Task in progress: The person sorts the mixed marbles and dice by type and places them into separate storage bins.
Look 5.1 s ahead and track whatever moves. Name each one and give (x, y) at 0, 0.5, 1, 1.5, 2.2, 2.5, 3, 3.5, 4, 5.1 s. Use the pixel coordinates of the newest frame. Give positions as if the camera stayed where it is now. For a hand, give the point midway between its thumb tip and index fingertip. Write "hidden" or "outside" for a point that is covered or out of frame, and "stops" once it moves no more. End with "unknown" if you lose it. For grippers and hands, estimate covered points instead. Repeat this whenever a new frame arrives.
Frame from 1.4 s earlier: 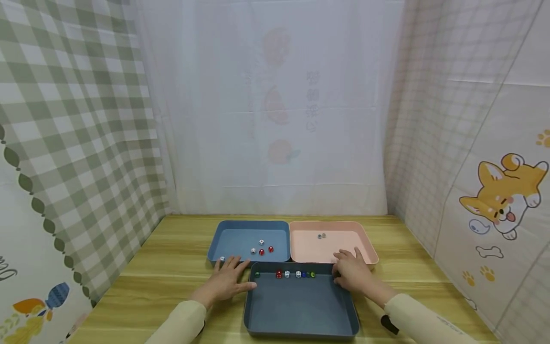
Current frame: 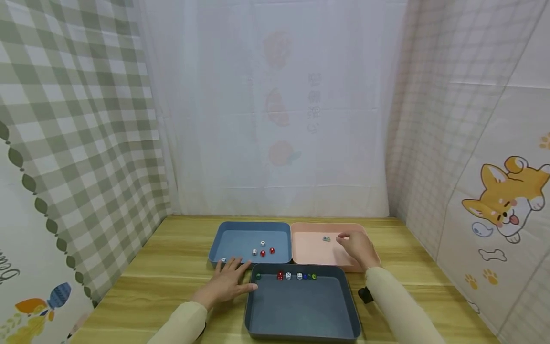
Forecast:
clear glass marble: (338, 239) (326, 237) (326, 237) (326, 237) (326, 237) (326, 237) (326, 237) (326, 237) (326, 237) hidden
yellow-green marble: (314, 276) (314, 276) (314, 276) (314, 276) (315, 277) (314, 277) (318, 258) (335, 239) (328, 240) (328, 240)
right hand: (344, 240) (342, 238) (332, 245) (322, 266) (322, 285) (321, 283) (324, 260) (341, 241) (342, 240) (316, 283)

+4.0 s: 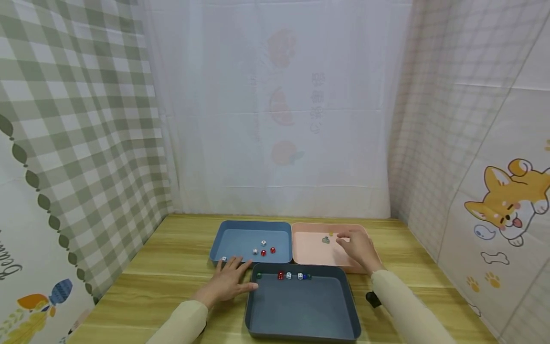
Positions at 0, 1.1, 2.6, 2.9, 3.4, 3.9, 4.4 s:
pale green glass marble: (309, 276) (310, 277) (335, 236) (330, 237) stops
right hand: (343, 241) (316, 283) (344, 237) (338, 243) (318, 263) (311, 282) (311, 284)

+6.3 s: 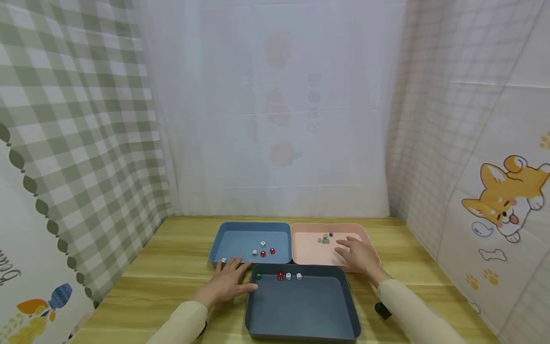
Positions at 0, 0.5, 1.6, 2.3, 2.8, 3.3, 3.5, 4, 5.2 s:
red die: (280, 276) (280, 276) (280, 276) (280, 279) (256, 239) (251, 237) (253, 248) stops
white die: (289, 275) (289, 275) (289, 275) (289, 275) (289, 275) (289, 275) (289, 275) (289, 275) (280, 254)
left hand: (258, 276) (263, 270) (284, 280) (285, 283) (262, 244) (254, 240) (257, 236) (286, 263) (284, 260)
right hand: (343, 247) (340, 265) unknown

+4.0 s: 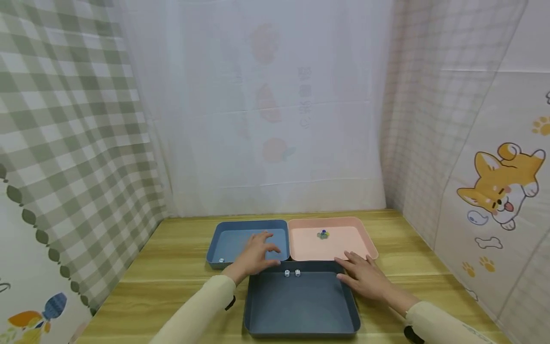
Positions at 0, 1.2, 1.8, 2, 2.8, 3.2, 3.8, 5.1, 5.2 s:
white die: (287, 272) (278, 252) (245, 237) (245, 238) (244, 245) stops
white die: (297, 272) (297, 272) (297, 272) (297, 272) (297, 272) (297, 272) (296, 277) (237, 232) (238, 234)
left hand: (284, 261) (282, 258) (249, 242) (247, 238) (280, 248) (300, 273) (301, 281) (241, 234) (242, 232)

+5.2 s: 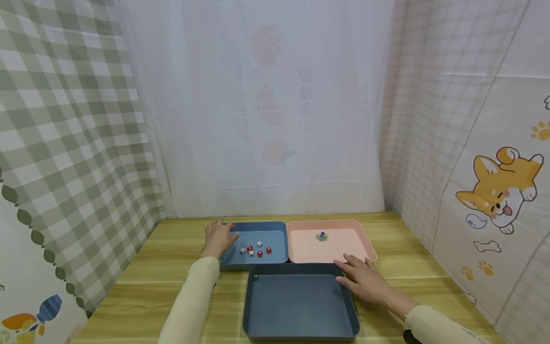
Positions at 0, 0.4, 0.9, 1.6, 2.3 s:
dark green marble: (256, 277) (256, 277) (256, 277) (263, 274) (270, 270)
left hand: (241, 233) (242, 235) (251, 261) (254, 273) (254, 274)
right hand: (341, 272) (341, 272) (315, 263) (259, 281) (275, 272)

